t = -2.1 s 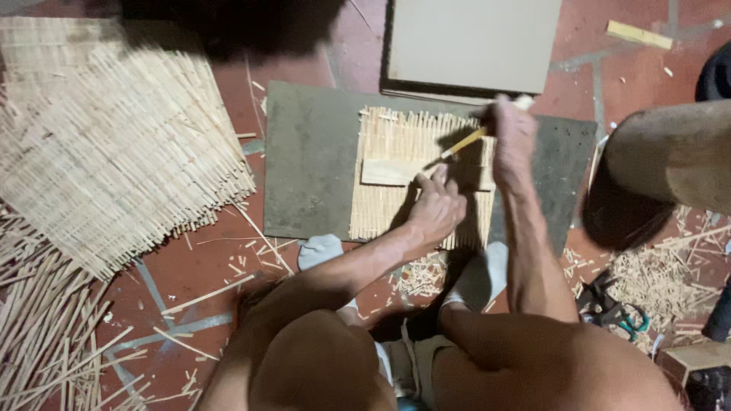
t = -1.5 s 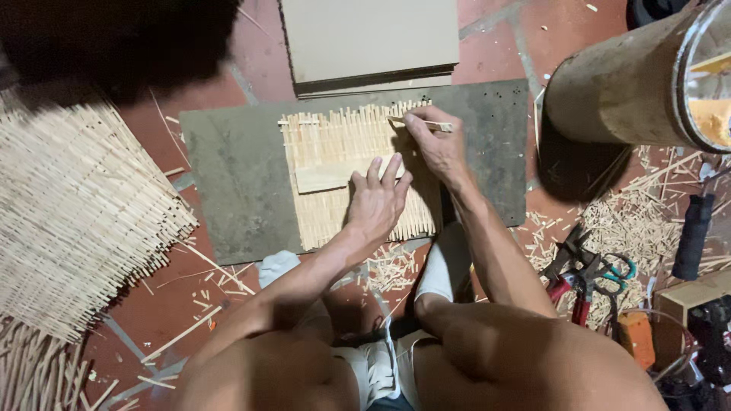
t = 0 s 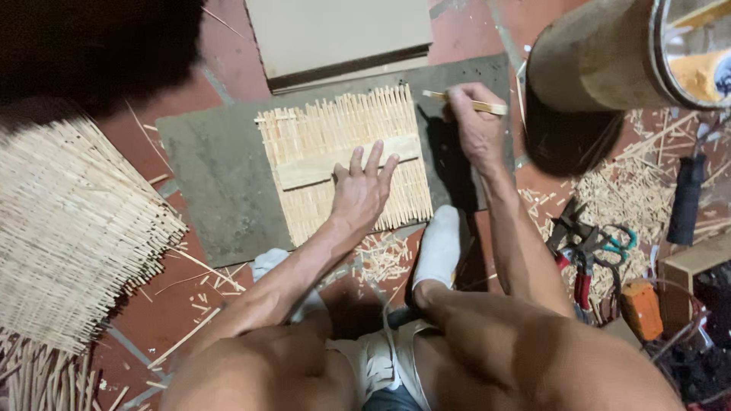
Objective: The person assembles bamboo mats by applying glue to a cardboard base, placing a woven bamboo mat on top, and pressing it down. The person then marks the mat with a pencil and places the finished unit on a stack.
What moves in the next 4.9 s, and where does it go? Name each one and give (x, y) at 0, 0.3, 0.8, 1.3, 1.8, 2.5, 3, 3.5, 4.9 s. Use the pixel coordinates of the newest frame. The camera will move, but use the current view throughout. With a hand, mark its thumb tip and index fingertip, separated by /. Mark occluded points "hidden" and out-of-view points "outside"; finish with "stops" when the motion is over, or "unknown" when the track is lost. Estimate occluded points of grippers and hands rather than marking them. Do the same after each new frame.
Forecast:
flat wooden slat: (348, 163) (347, 162) (346, 162) (352, 147) (358, 151) stops
thin yellow stick tool: (466, 103) (466, 189) (452, 203) (436, 201) (357, 213) (345, 209) (348, 211) (342, 214) (359, 215)
left hand: (379, 184)/(393, 154) (365, 179)/(392, 156) (359, 179)/(387, 157) (365, 156)/(377, 154) (352, 162)/(367, 161) (364, 162)/(372, 163) stops
right hand: (451, 95)/(444, 100) (455, 178)/(453, 184) (437, 198)/(437, 205) (422, 198)/(418, 204) (342, 217)/(343, 218) (331, 212)/(332, 219) (334, 214)/(334, 218) (327, 214)/(328, 220) (342, 220)/(343, 223)

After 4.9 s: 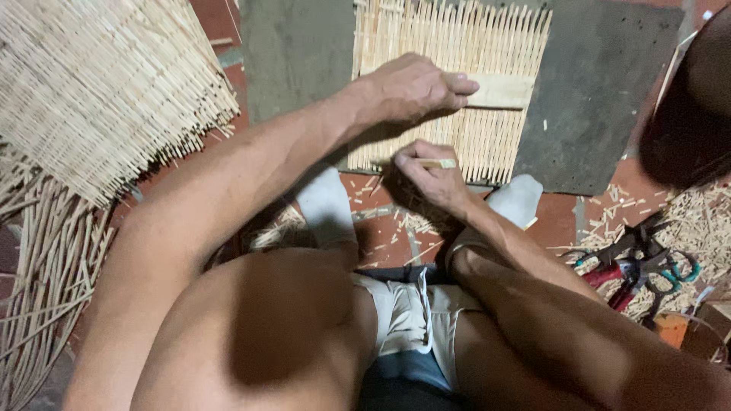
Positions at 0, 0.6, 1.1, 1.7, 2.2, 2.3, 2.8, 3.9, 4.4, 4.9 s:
thin yellow stick tool: (420, 163) (435, 164) (440, 173) (433, 165) (438, 162) (434, 163) (404, 219) (488, 173) (494, 172) (579, 194)
left hand: (452, 102)/(457, 104) (456, 102)/(463, 105) (447, 108)/(459, 103) (448, 109)/(460, 108) (449, 106)/(461, 105) (453, 107)/(463, 106) (448, 111)/(455, 107) (450, 115)/(459, 108) (441, 113)/(453, 113) (451, 116)/(442, 116)
right hand: (401, 162)/(399, 166) (430, 157)/(426, 162) (424, 169)/(422, 169) (417, 164)/(415, 166) (423, 161)/(421, 164) (418, 161)/(416, 162) (402, 205)/(400, 191) (464, 169)/(458, 166) (469, 160)/(461, 165) (550, 176)/(541, 189)

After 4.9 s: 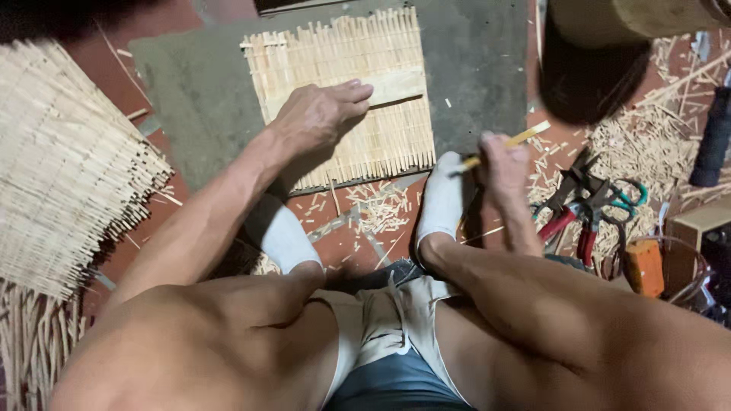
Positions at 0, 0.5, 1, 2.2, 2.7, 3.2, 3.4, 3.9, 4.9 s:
flat wooden slat: (346, 96) (348, 97) (181, 122) (186, 164) stops
thin yellow stick tool: (500, 147) (505, 193) stops
paint roller with black handle: hidden outside (730, 31) outside outside outside outside outside outside
left hand: (360, 112)/(354, 115) (352, 111)/(353, 94) (210, 152)/(188, 130) (270, 195)/(267, 185) (272, 191)/(267, 180) (269, 189)/(268, 180) (269, 190)/(267, 180) (276, 197)/(275, 188) (274, 198)/(272, 190)
right hand: (476, 141)/(473, 155) (578, 189)/(588, 180) (670, 116)/(716, 110) outside outside outside outside outside/(726, 47) outside

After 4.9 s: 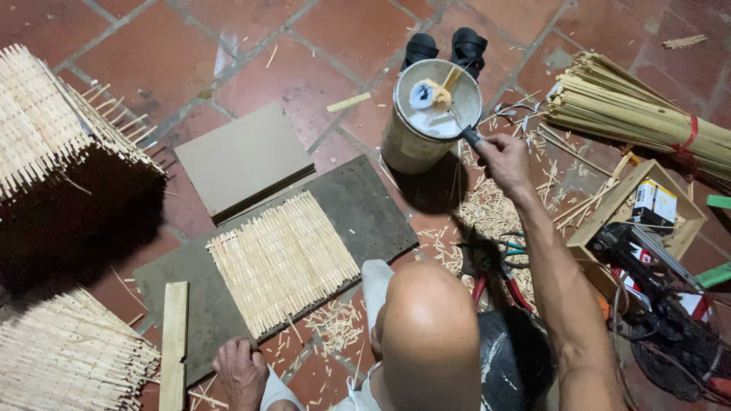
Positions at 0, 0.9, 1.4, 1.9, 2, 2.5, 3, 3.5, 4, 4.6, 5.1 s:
paint roller with black handle: (450, 116) (457, 120) (473, 90) (333, 76) (296, 106) (305, 121) (305, 133) (267, 156) (276, 124) (287, 127) (266, 154)
left hand: (253, 352)/(250, 346) (253, 351)/(252, 346) (256, 351)/(254, 344) (265, 347)/(261, 335) (265, 347)/(261, 337) (263, 352)/(261, 342) (264, 353)/(261, 345) (255, 334)/(250, 332) (217, 221)/(207, 218) (224, 211)/(218, 209) (227, 210)/(223, 208)
right hand: (482, 145)/(480, 145) (475, 157)/(483, 150) (489, 137)/(496, 132) (374, 109)/(373, 109) (338, 122)/(338, 116) (334, 118)/(330, 103) (333, 126)/(324, 113) (299, 141)/(293, 136) (294, 144)/(302, 138) (295, 149)/(308, 150) (273, 170)/(288, 181)

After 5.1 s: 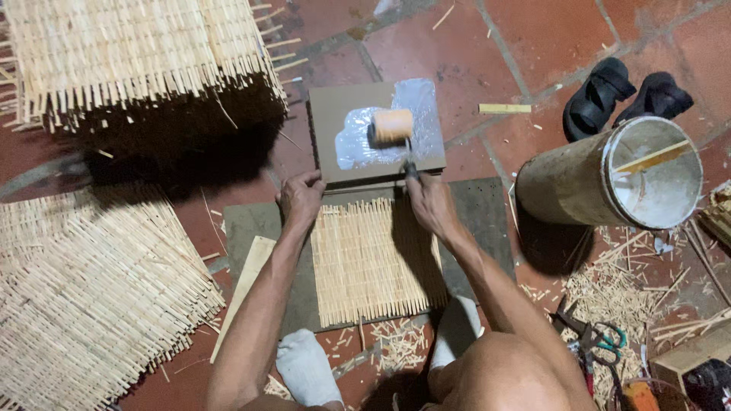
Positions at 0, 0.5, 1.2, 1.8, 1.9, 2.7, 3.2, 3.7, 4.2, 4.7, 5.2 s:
paint roller with black handle: (403, 144) (369, 159) (347, 118) (403, 152) (437, 146) (379, 152) (401, 156) (344, 119) (359, 141) (379, 65) (463, 74)
left hand: (326, 178)/(320, 171) (329, 176)/(324, 170) (330, 176)/(327, 171) (329, 178)/(323, 172) (328, 179)/(323, 173) (292, 192)/(289, 161) (294, 190)/(293, 158) (298, 192)/(298, 160) (299, 195)/(302, 166) (296, 202)/(300, 171) (295, 205)/(299, 173)
right hand: (406, 168)/(410, 181) (374, 189)/(380, 187) (356, 152)/(364, 159) (441, 158)/(438, 147) (474, 147)/(471, 137) (413, 145)/(414, 139) (441, 174)/(440, 166) (355, 151)/(358, 144) (373, 170)/(379, 161) (406, 63)/(397, 53) (490, 76)/(485, 63)

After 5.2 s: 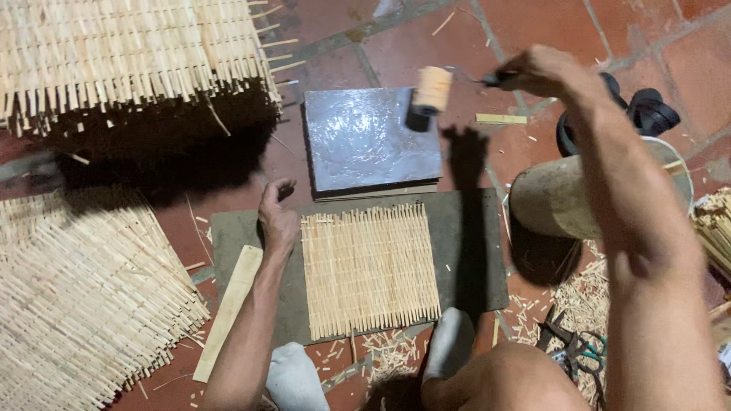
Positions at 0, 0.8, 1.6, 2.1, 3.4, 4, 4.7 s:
paint roller with black handle: (460, 82) (462, 96) (394, 122) (384, 203) (346, 167) (453, 143) (473, 119)
left hand: (284, 211)/(289, 177) (285, 208)/(290, 177) (287, 205)/(295, 176) (290, 206)/(297, 178) (293, 196)/(295, 174) (285, 208)/(293, 179) (281, 215)/(292, 188)
right hand: (488, 86)/(483, 72) (487, 111)/(484, 103) (414, 153)/(413, 144) (396, 242)/(401, 221) (387, 186)/(381, 167) (489, 149)/(489, 134) (493, 116)/(496, 102)

